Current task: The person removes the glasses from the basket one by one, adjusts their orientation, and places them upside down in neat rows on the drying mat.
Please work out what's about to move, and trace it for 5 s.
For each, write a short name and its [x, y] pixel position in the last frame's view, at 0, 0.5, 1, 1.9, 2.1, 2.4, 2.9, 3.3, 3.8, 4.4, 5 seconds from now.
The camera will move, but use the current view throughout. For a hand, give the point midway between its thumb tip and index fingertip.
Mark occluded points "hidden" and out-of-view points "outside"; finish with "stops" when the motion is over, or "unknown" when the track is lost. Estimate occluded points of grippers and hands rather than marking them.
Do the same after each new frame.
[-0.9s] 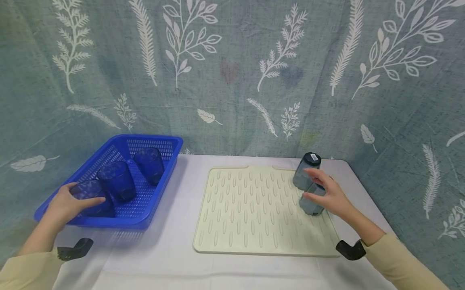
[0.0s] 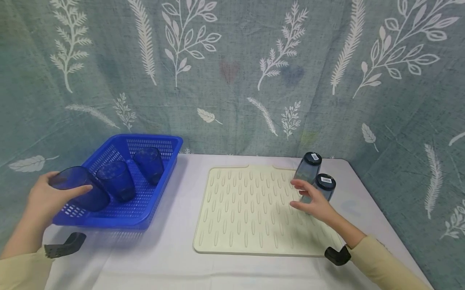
translucent blue-gray drinking glass: [82, 189] [81, 178] [102, 163] [147, 159] [156, 159] [167, 160] [185, 161] [199, 162] [215, 164] [234, 170] [243, 172]
left hand: [62, 179] [62, 167] [84, 151] [120, 149] [128, 149] [138, 150] [158, 153] [173, 155] [189, 158] [208, 163] [218, 167]
right hand: [281, 191] [283, 190] [279, 190] [274, 180] [273, 179] [272, 177] [269, 175] [266, 173] [261, 171] [252, 166] [249, 165]

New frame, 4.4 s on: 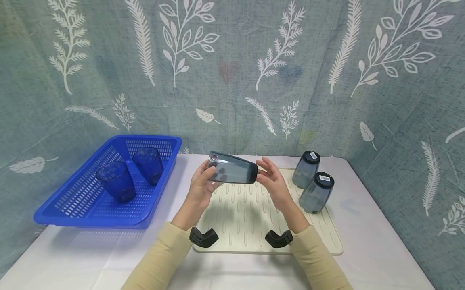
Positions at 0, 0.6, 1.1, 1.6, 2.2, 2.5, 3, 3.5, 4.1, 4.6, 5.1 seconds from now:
translucent blue-gray drinking glass: [232, 169] [241, 171] [243, 170] [249, 166] [261, 158] [267, 155] [272, 154] [275, 156] [278, 162] [279, 167] [278, 169]
left hand: [207, 163] [216, 167] [218, 165] [215, 166] [198, 168] [186, 167] [170, 168] [149, 166] [126, 166] [118, 172] [105, 173]
right hand: [251, 166] [247, 165] [248, 164] [256, 159] [269, 148] [271, 144] [270, 142] [271, 143] [270, 149] [267, 154] [266, 157]

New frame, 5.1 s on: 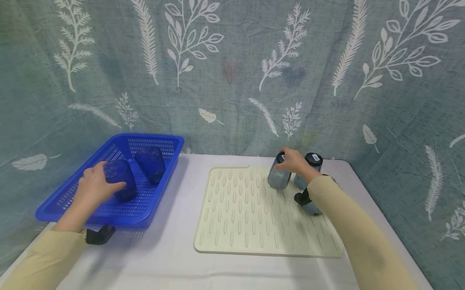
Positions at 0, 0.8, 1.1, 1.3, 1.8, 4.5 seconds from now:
translucent blue-gray drinking glass: [120, 180] [120, 180] [120, 180] [120, 180] [120, 180] [110, 152]
left hand: [107, 172] [108, 170] [105, 170] [103, 166] [105, 163] [91, 141]

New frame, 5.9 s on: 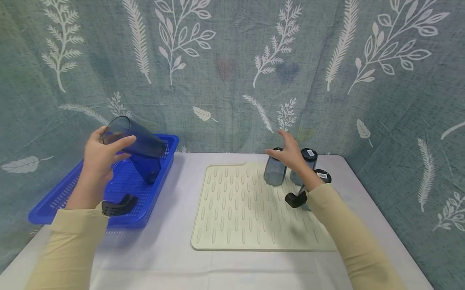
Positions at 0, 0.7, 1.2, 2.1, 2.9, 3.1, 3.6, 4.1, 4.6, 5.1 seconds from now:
translucent blue-gray drinking glass: [134, 139] [157, 140] [174, 144] [197, 155] [214, 162] [218, 165] [226, 170] [232, 172] [235, 173] [237, 173]
left hand: [110, 130] [131, 133] [147, 138] [172, 150] [188, 158] [193, 161] [201, 165] [207, 168] [209, 170] [210, 172]
right hand: [263, 139] [256, 143] [255, 148] [252, 156] [244, 164] [242, 166] [240, 168] [239, 168] [240, 169] [243, 166]

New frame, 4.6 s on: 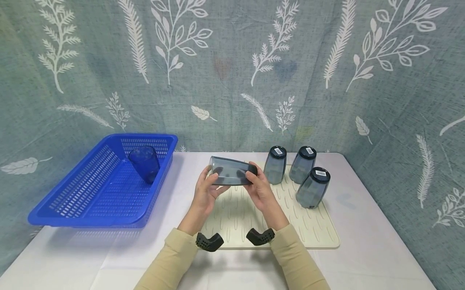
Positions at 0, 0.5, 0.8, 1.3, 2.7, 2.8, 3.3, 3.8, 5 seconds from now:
translucent blue-gray drinking glass: [233, 172] [236, 172] [242, 166] [250, 161] [275, 171] [276, 171] [279, 177] [282, 185] [280, 187]
left hand: [207, 169] [209, 171] [201, 172] [188, 174] [137, 153] [134, 152] [117, 147] [115, 150] [125, 158]
right hand: [238, 168] [242, 165] [249, 157] [258, 148] [271, 154] [271, 155] [269, 162] [269, 170] [267, 174]

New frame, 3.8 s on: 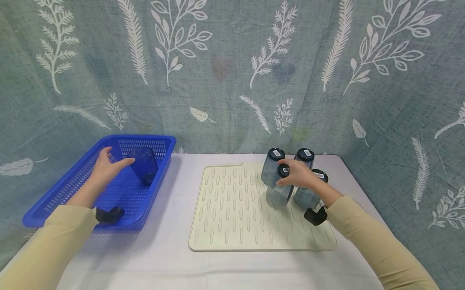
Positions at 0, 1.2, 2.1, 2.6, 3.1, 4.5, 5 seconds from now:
translucent blue-gray drinking glass: [143, 164] [143, 164] [143, 165] [143, 165] [143, 163] [135, 125] [149, 121]
left hand: [113, 151] [123, 159] [128, 158] [129, 156] [131, 156] [114, 121] [126, 117]
right hand: [268, 172] [265, 175] [266, 166] [259, 165] [251, 170] [246, 168] [245, 164]

